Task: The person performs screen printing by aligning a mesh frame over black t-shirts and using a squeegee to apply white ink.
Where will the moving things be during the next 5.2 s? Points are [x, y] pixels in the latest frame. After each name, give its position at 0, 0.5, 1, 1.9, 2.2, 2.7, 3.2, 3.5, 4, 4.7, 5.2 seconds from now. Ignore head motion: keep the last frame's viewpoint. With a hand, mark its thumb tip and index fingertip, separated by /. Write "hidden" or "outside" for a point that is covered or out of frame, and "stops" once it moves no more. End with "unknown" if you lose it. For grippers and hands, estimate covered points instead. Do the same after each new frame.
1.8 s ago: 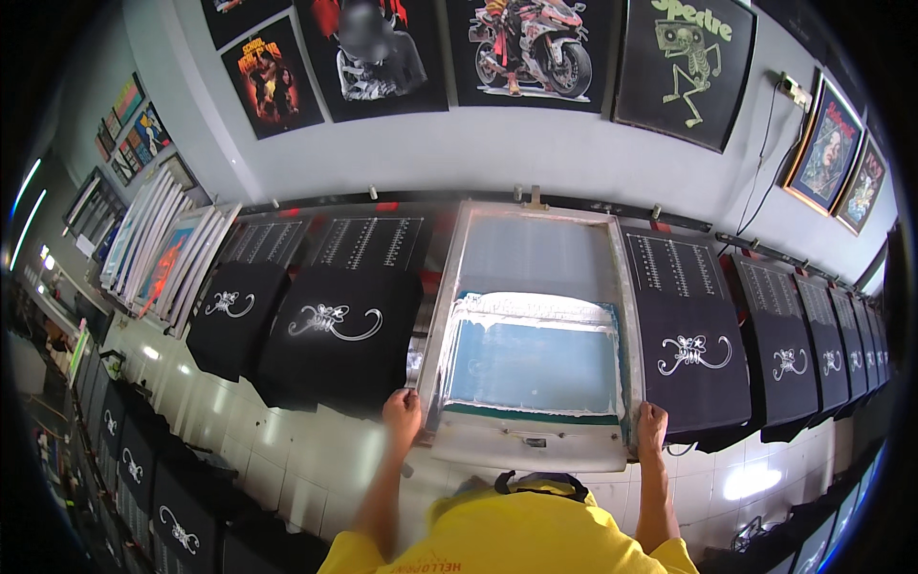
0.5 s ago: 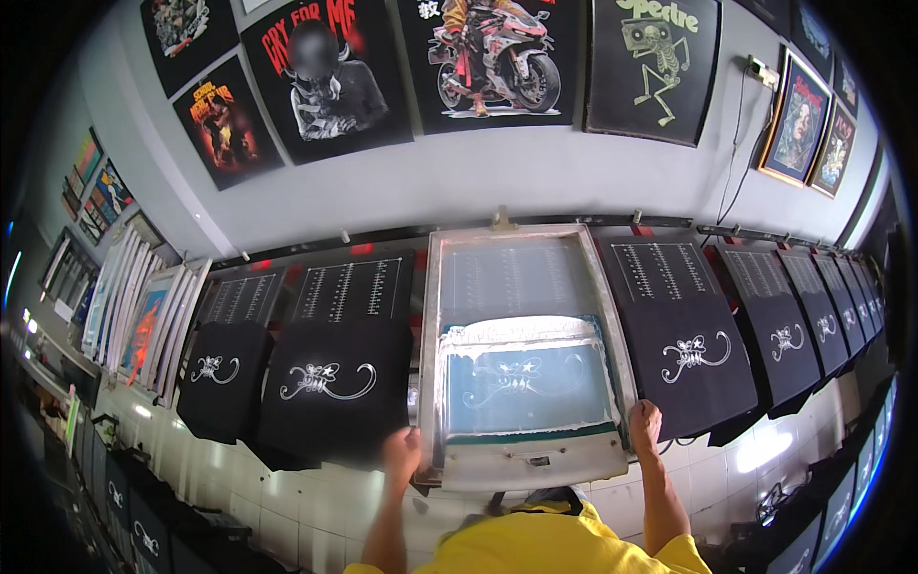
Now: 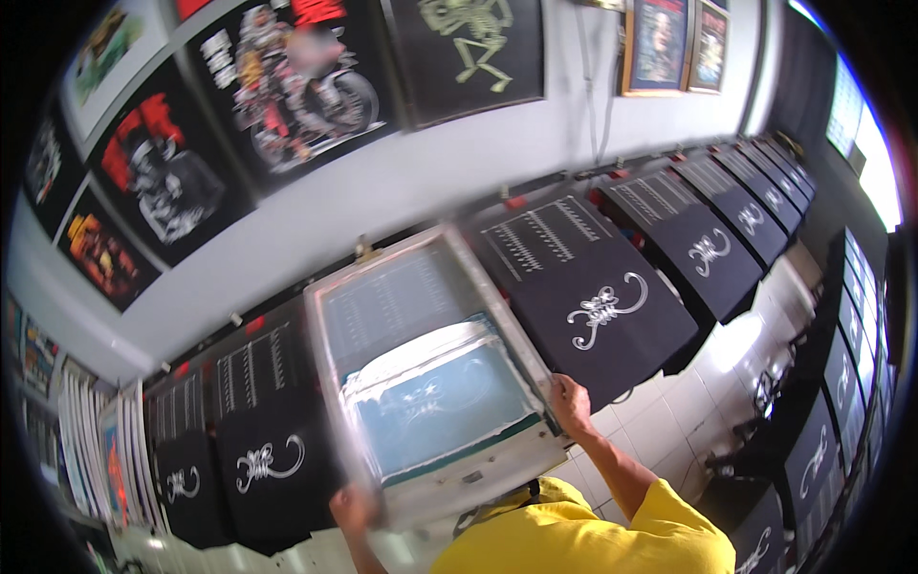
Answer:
metal squeegee with green blade: [470, 474] [470, 474] [464, 477] [450, 449] [431, 387] [421, 360] [465, 459] [455, 463] [461, 441] [466, 452] [429, 369]
left hand: [353, 482]/[357, 490] [343, 486]/[345, 496] [420, 517]/[427, 518] [480, 487]/[500, 494] [479, 490]/[493, 502] [479, 494]/[490, 508] [477, 495]/[491, 508] [419, 500]/[407, 480] [392, 480]/[396, 460] [392, 486]/[394, 466] [359, 401]/[365, 390]
right hand: [558, 383]/[557, 378] [557, 389]/[553, 379] [522, 455]/[510, 432] [499, 440]/[481, 428] [472, 386]/[458, 372] [459, 354]/[449, 338] [507, 451]/[496, 445] [503, 445]/[493, 438] [538, 412]/[533, 406] [535, 419]/[526, 410] [494, 339]/[490, 334]

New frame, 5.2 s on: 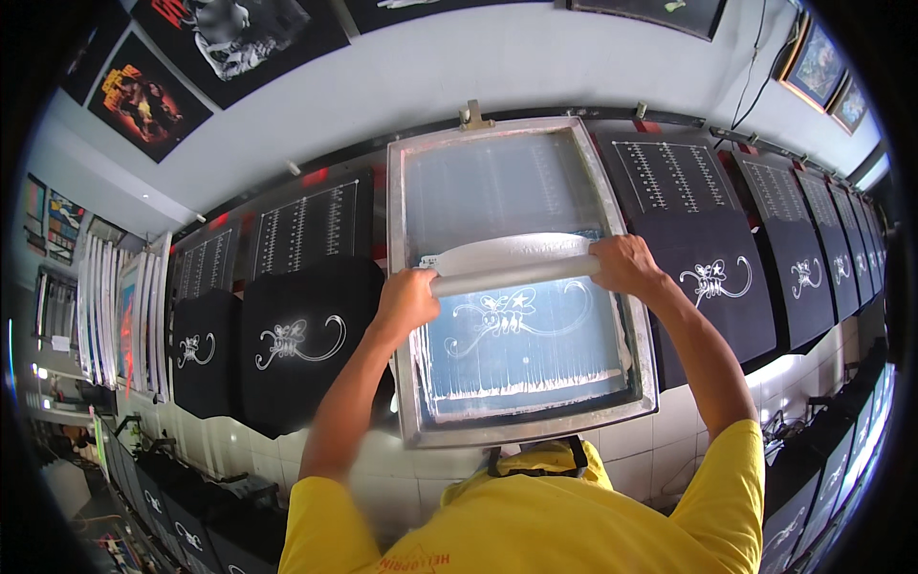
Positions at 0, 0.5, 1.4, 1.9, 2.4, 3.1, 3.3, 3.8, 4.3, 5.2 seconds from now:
metal screen printing frame with white ink: [514, 270] [514, 270] [514, 270] [509, 270] [499, 270] [326, 310] [317, 306] [312, 299] [319, 297] [323, 296]
metal squeegee with green blade: [514, 274] [523, 315] [537, 383] [373, 408] stops
left hand: [426, 294]/[437, 282] [427, 353]/[433, 336] [460, 442]/[456, 404] [406, 388]/[401, 379] [388, 395]/[390, 392] [258, 399]/[266, 399] [252, 391]/[260, 392] [251, 384]/[258, 383] [257, 386]/[262, 384] [256, 389]/[257, 392]
right hand: [602, 267]/[598, 259] [622, 322]/[623, 314] [611, 405]/[622, 377] [654, 331]/[651, 339] [662, 343]/[661, 360] [482, 385]/[489, 390] [456, 378]/[466, 387] [441, 372]/[450, 379] [443, 371]/[454, 377] [446, 366]/[454, 373]

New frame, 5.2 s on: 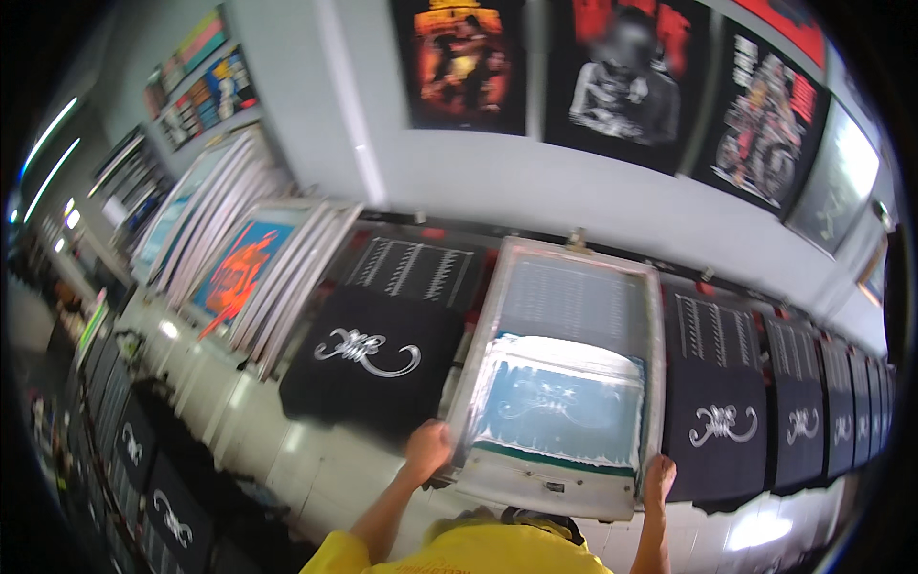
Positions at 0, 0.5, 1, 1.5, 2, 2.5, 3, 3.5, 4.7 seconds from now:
metal squeegee with green blade: [548, 482] [548, 482] [548, 482] [548, 473] [550, 471] [552, 474] [560, 468] [556, 470] [574, 364]
left hand: [440, 432]/[438, 435] [439, 431]/[439, 431] [437, 426]/[437, 428] [472, 469]/[467, 449] [523, 524]/[525, 520] [475, 493]/[489, 468] [480, 464]/[489, 452] [472, 460]/[477, 453] [502, 359]/[504, 355]
right hand: [656, 453]/[651, 461] [655, 455]/[652, 464] [658, 448]/[656, 444] [638, 476]/[646, 456] [594, 517]/[598, 483] [605, 520]/[609, 478] [626, 490]/[626, 467] [628, 487]/[630, 474] [641, 383]/[643, 376]

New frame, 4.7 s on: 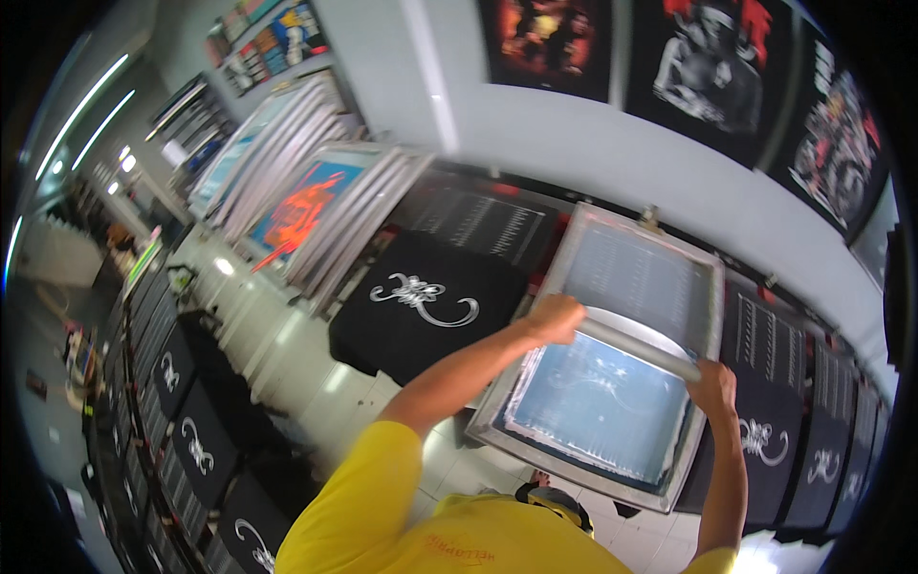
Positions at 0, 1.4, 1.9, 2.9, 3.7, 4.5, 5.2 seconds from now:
metal screen printing frame with white ink: [614, 349] [620, 346] [621, 348] [509, 304] [458, 282] stops
metal squeegee with green blade: [635, 346] [391, 364] stops
left hand: [565, 327]/[568, 324] [504, 399]/[496, 381] [501, 387]/[496, 390] [377, 326]/[380, 332] [346, 303]/[347, 310] [342, 310]/[344, 312] [352, 316]/[352, 313]
right hand: [694, 380]/[697, 373] [700, 463]/[707, 454] [700, 452]/[693, 463] [596, 432]/[587, 449] [529, 389]/[527, 405] [524, 390]/[522, 402] [532, 387]/[528, 401]

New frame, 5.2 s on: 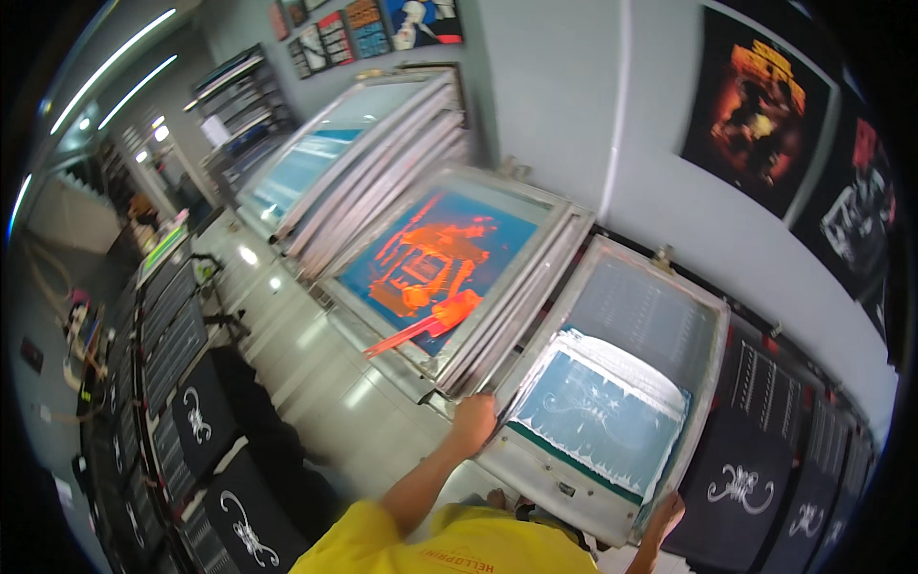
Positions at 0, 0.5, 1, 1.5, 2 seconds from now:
metal squeegee with green blade: [561, 482] [561, 482] [568, 480] [559, 468] [578, 462]
left hand: [489, 409]/[489, 405] [489, 404]/[489, 400] [527, 500]/[519, 505] [548, 506]/[552, 506] [545, 496]/[551, 511]
right hand: [676, 492]/[667, 503] [683, 487]/[685, 480] [647, 498]/[660, 483] [596, 511]/[602, 480] [602, 486]/[606, 475]

